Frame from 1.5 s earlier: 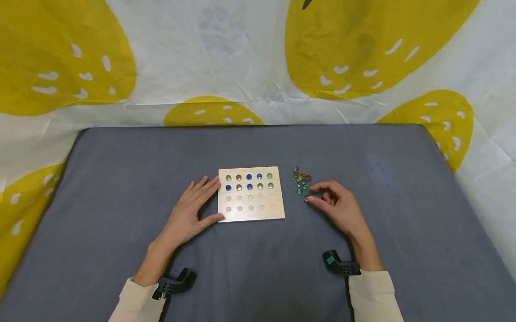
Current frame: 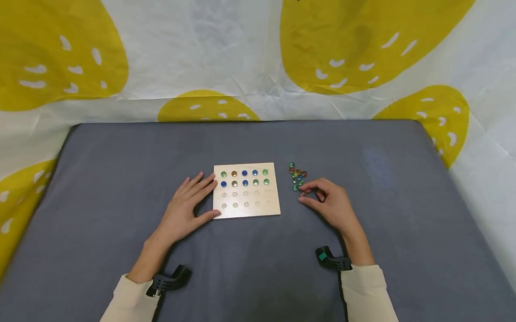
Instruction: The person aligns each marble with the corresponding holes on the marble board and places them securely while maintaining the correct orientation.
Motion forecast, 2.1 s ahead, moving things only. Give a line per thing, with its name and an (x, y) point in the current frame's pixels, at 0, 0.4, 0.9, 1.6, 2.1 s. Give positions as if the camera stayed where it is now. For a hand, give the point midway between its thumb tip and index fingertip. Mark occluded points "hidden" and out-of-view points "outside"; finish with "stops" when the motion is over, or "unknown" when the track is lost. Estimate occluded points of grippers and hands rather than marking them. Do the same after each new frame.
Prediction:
red glass marble: (302, 194) (302, 194) (303, 193) (296, 188) (262, 190)
right hand: (307, 195) (306, 196) (307, 196) (300, 190) (267, 192)

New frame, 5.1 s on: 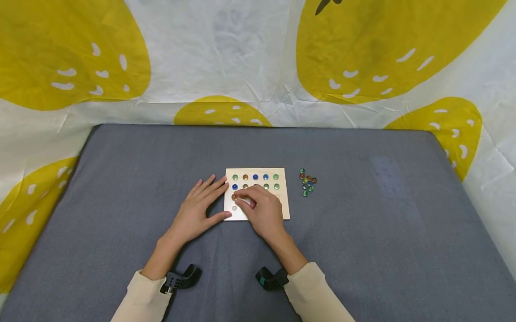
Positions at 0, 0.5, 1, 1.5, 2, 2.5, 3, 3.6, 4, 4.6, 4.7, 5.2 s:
green glass marble: (305, 193) (305, 193) (304, 193) (304, 193) (304, 193) (305, 193) (303, 195) (303, 195) (305, 191) (305, 187) (304, 188) (292, 183)
right hand: (239, 198) (252, 194) (304, 188) (312, 191) (308, 194) (308, 195) (307, 197) (306, 196) (308, 193) (309, 189) (308, 189) (295, 184)

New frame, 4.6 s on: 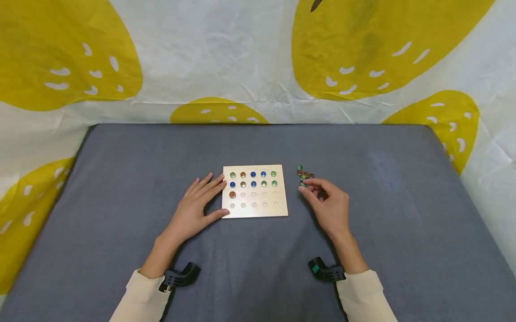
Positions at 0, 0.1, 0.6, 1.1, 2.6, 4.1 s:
green glass marble: (303, 184) (302, 184) (290, 180) (266, 181) (245, 193) (243, 193)
right hand: (307, 185) (306, 186) (293, 181) (267, 183) (248, 194) (246, 195)

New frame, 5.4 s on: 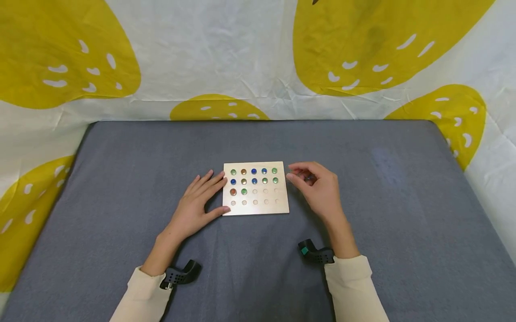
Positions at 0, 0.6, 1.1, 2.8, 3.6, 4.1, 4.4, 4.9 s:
green glass marble: hidden hidden hidden (310, 184) (292, 178) (270, 182) (264, 184) (257, 190)
right hand: (294, 172) (314, 175) (314, 181) (314, 185) (294, 179) (274, 185) (267, 186) (261, 191)

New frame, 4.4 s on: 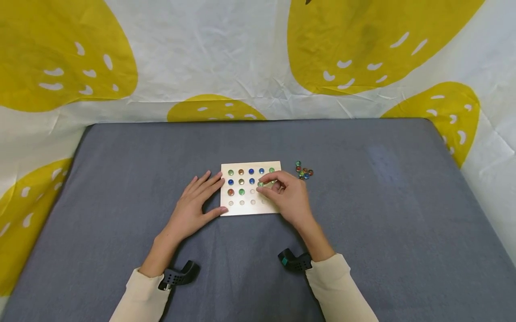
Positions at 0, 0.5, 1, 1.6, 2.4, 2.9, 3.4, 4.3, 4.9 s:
green glass marble: (260, 184) (255, 190) stops
right hand: (264, 186) (258, 191) (255, 193) (255, 192) (255, 192) (260, 188) (272, 181) (301, 174) (307, 179)

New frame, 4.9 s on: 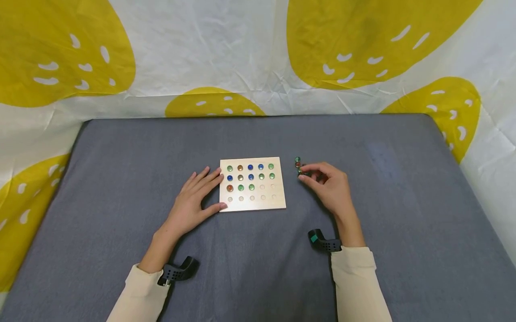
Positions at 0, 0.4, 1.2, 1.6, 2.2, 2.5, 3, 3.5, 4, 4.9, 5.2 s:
clear greenish glass marble: hidden hidden (300, 177) (300, 178) (300, 179) (300, 179) (300, 178) (300, 178) (298, 177) (271, 181) (267, 183)
right hand: (306, 174) (306, 175) (304, 179) (304, 180) (304, 180) (303, 180) (303, 180) (303, 180) (301, 179) (275, 183) (270, 185)

